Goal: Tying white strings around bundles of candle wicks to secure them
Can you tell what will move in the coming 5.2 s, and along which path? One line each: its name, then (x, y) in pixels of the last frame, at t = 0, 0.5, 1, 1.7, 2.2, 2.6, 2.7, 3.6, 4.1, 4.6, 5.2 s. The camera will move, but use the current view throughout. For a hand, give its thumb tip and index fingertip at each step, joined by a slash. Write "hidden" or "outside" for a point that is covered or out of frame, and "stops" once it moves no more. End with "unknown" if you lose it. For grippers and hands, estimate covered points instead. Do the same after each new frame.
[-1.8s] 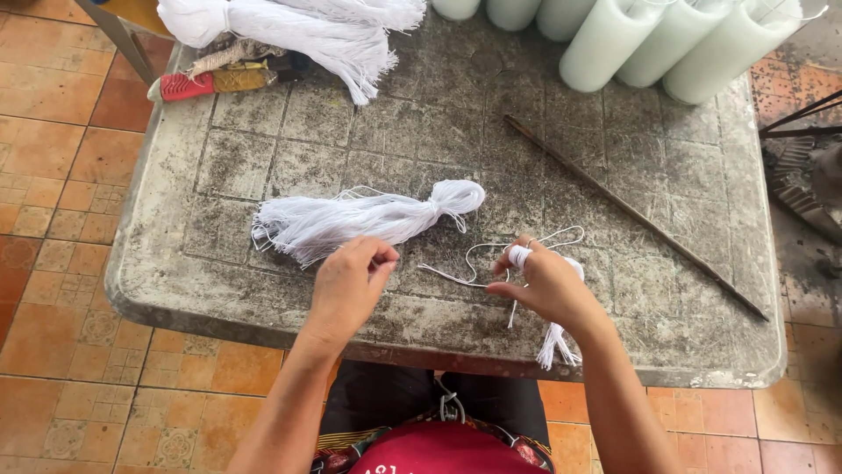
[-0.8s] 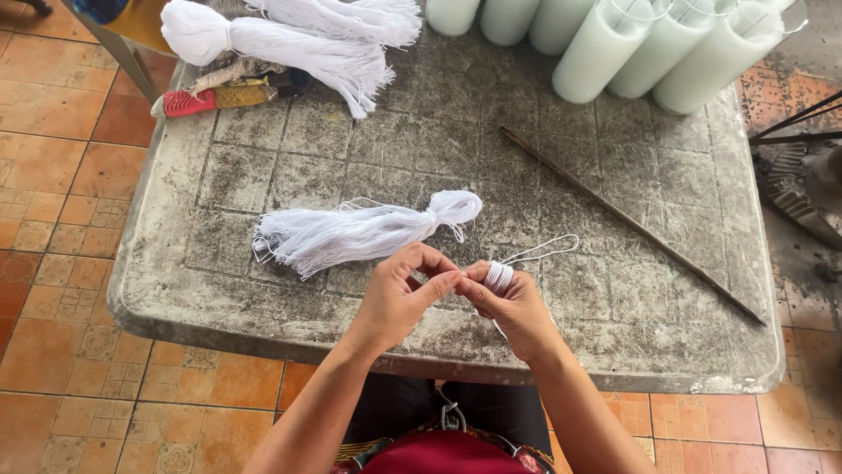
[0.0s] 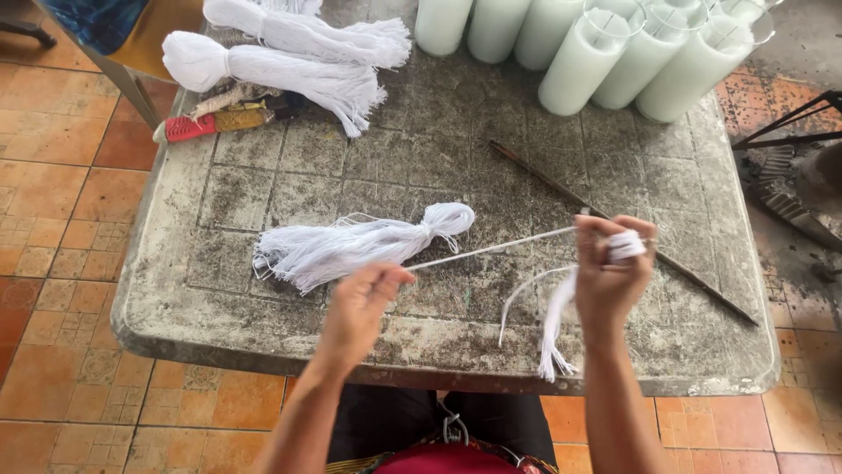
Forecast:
small bunch of white wicks: (563, 296) (503, 270) (525, 305) (524, 297) (519, 300) (511, 300) (506, 302) (515, 293) (512, 298) (518, 300) (519, 310)
single white wick string: (493, 248) (453, 283) (441, 318) (496, 279) (499, 286) (495, 279) (494, 281) (486, 276) (481, 287) (491, 299) (499, 285)
left hand: (401, 280)/(414, 285) (440, 296)/(444, 303) (461, 306)/(464, 290) (482, 326)/(456, 327) (489, 284)/(488, 285) (489, 283)/(490, 281) (483, 283)/(485, 286) (475, 290)/(474, 293) (468, 279)/(466, 283) (496, 305)/(487, 302) (510, 301)/(504, 294)
right hand: (583, 227)/(578, 236) (462, 286)/(457, 277) (487, 312)/(485, 300) (519, 270)/(525, 268) (498, 294)/(499, 292) (503, 282)/(492, 290) (507, 281)/(489, 289) (503, 287)/(491, 275) (495, 301)/(491, 310) (551, 266)/(499, 253) (537, 275)/(484, 259)

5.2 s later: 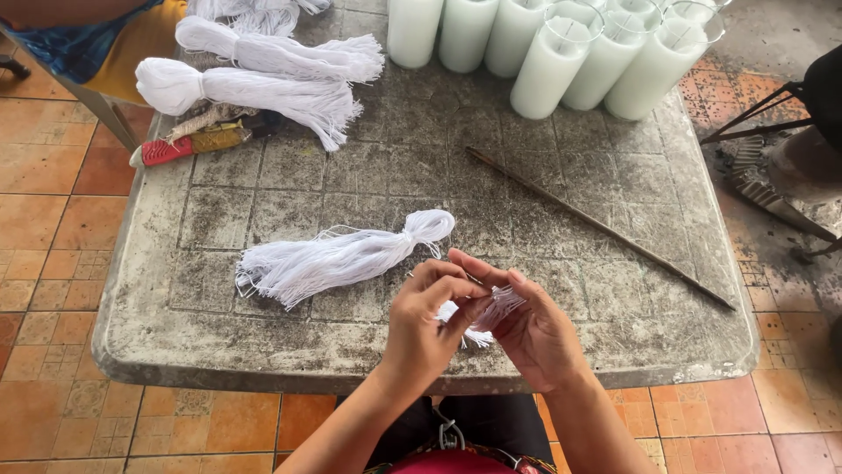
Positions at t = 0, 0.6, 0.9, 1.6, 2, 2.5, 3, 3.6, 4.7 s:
small bunch of white wicks: (497, 308) (500, 298) (537, 294) (510, 262) (497, 361) (532, 284) (512, 288) (522, 282) (527, 284)
single white wick string: (476, 284) (487, 291) (491, 293) hidden hidden hidden hidden hidden hidden
single white wick string: hidden hidden hidden (422, 240) (448, 319) (479, 274) (434, 286) (430, 296) (461, 252)
left hand: (488, 300)/(481, 293) (472, 302)/(465, 279) (437, 310)/(439, 326) (411, 240)/(414, 238) (396, 238)/(403, 226) (425, 295)/(441, 267) (407, 280)/(401, 272) (391, 310)/(378, 306) (384, 289)/(400, 290)
right hand: (512, 272)/(461, 260) (528, 260)/(483, 248) (613, 236)/(582, 218) (428, 253)/(435, 250) (456, 314)/(455, 307) (530, 245)/(538, 240) (431, 324)/(440, 311) (450, 305)/(458, 301) (525, 231)/(534, 228)

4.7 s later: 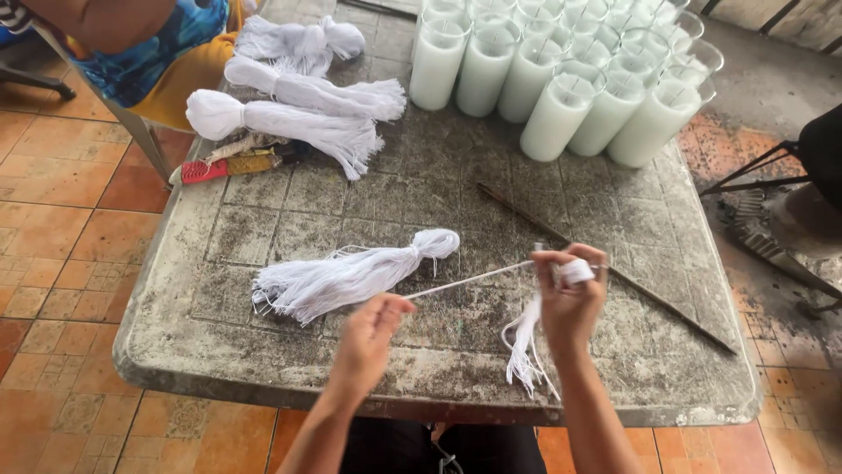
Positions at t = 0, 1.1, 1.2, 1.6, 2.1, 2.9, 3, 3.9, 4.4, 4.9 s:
small bunch of white wicks: (531, 313) (489, 341) (482, 342) (485, 347) (478, 355) (476, 351) (467, 342) (475, 349) (488, 330) (488, 335)
single white wick string: (471, 279) (421, 337) (425, 337) (472, 311) (477, 305) (457, 314) (457, 308) (467, 310) (481, 304) (491, 306)
left hand: (397, 309)/(412, 311) (450, 320)/(453, 313) (452, 317)/(452, 305) (476, 324)/(465, 324) (468, 314)/(467, 310) (441, 307)/(442, 316) (449, 311)/(449, 321) (460, 298)/(452, 292) (479, 300)/(496, 299) (478, 308)/(479, 322)
right hand: (531, 263)/(539, 261) (463, 323)/(462, 314) (462, 320)/(463, 314) (475, 305)/(471, 301) (481, 311)/(469, 307) (477, 313)/(469, 307) (475, 318)/(461, 306) (473, 329)/(471, 323) (509, 296)/(483, 298) (503, 304)/(510, 326)

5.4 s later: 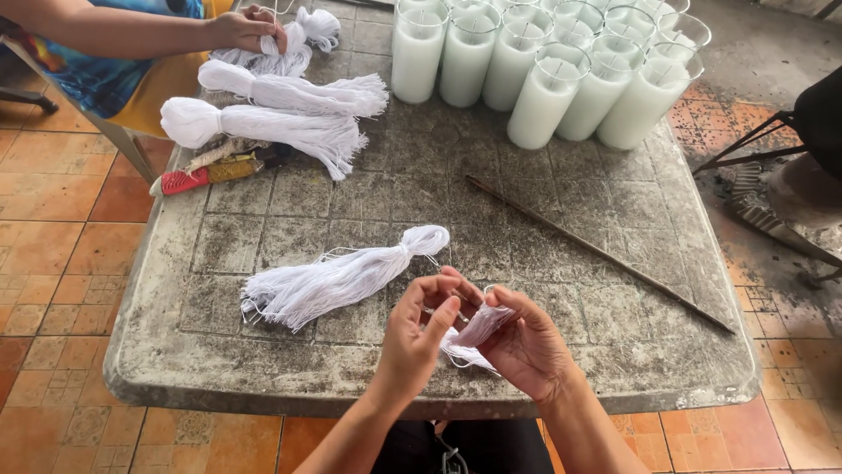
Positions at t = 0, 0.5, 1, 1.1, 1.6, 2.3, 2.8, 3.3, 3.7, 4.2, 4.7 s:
small bunch of white wicks: (476, 329) (490, 314) (545, 281) (554, 277) (509, 275) (504, 299) (523, 295) (521, 291) (523, 294) (494, 305) (524, 303)
single white wick string: hidden hidden hidden hidden (424, 278) (469, 290) (437, 307) (439, 304) (438, 312) (442, 309) (444, 314)
left hand: (461, 310)/(464, 304) (472, 324)/(460, 327) (406, 267)/(405, 262) (402, 261)/(398, 258) (396, 262)/(406, 251) (434, 308)/(451, 287) (412, 315)/(409, 310) (394, 320)/(384, 319) (399, 338)/(386, 336) (434, 327)/(457, 309) (397, 310)/(404, 314)
right hand: (498, 290)/(495, 304) (518, 271)/(490, 261) (671, 249)/(655, 259) (620, 259)/(605, 267) (441, 303)/(443, 298) (502, 275)/(508, 264) (451, 322)/(457, 311) (458, 317)/(467, 316) (450, 330)/(454, 318) (441, 322)/(445, 314) (509, 306)/(514, 300)

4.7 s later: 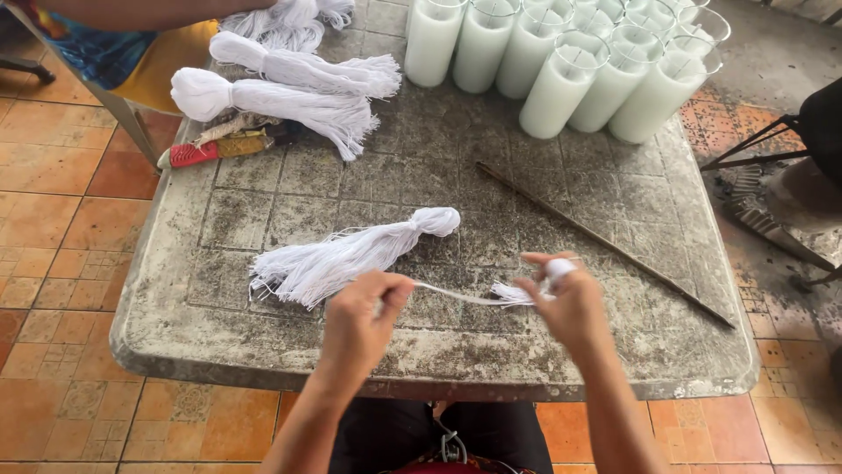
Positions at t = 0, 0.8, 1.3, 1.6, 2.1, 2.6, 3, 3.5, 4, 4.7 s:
small bunch of white wicks: (533, 287) (499, 310) (495, 322) (497, 330) (476, 342) (479, 346) (473, 346) (468, 335) (464, 325) (471, 322)
single white wick string: (454, 295) (406, 346) (476, 293) (477, 295) (471, 303) (471, 302) (474, 298) (464, 299) (459, 293) (464, 347)
left hand: (408, 289)/(414, 293) (455, 311)/(451, 303) (479, 324)/(466, 315) (471, 307)/(466, 306) (463, 303)/(459, 300) (470, 311)/(470, 299) (464, 306)/(463, 306) (455, 298)/(457, 304) (434, 288)/(440, 289) (461, 290)/(455, 291)
right hand: (518, 290)/(522, 284) (465, 319)/(464, 309) (478, 298)/(471, 279) (478, 304)/(478, 289) (481, 308)/(475, 312) (485, 304)/(475, 306) (488, 300)/(477, 305) (471, 305)/(469, 310) (487, 299)/(485, 318) (462, 297)/(464, 297)

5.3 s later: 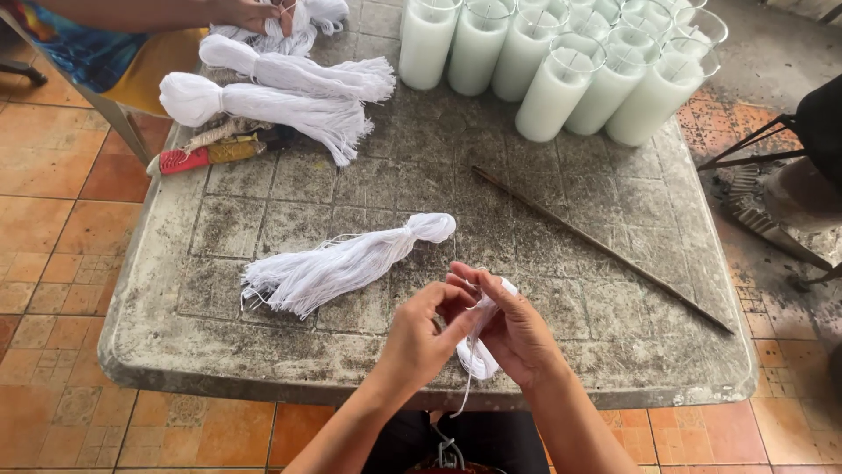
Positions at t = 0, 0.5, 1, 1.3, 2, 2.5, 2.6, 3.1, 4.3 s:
small bunch of white wicks: (479, 329) (471, 342) (467, 342) (469, 326) (502, 305) (524, 295) (543, 286) (548, 287) (540, 280)
single white wick string: (471, 358) (465, 329) (456, 342) (492, 289) (443, 378) hidden hidden hidden hidden
left hand: (476, 306)/(472, 303) (462, 302)/(463, 309) (462, 296)/(458, 292) (466, 297)/(471, 301) (458, 317)/(463, 332) (414, 247)/(420, 229) (412, 252)/(418, 235) (418, 255)/(418, 226) (420, 257)/(420, 236)
right hand: (480, 277)/(460, 279) (466, 299)/(473, 263) (465, 317)/(475, 261) (487, 310)/(478, 263) (569, 256)/(546, 246) (468, 243)/(463, 236) (460, 237)/(454, 229) (464, 222)/(454, 219) (460, 232)/(454, 223)

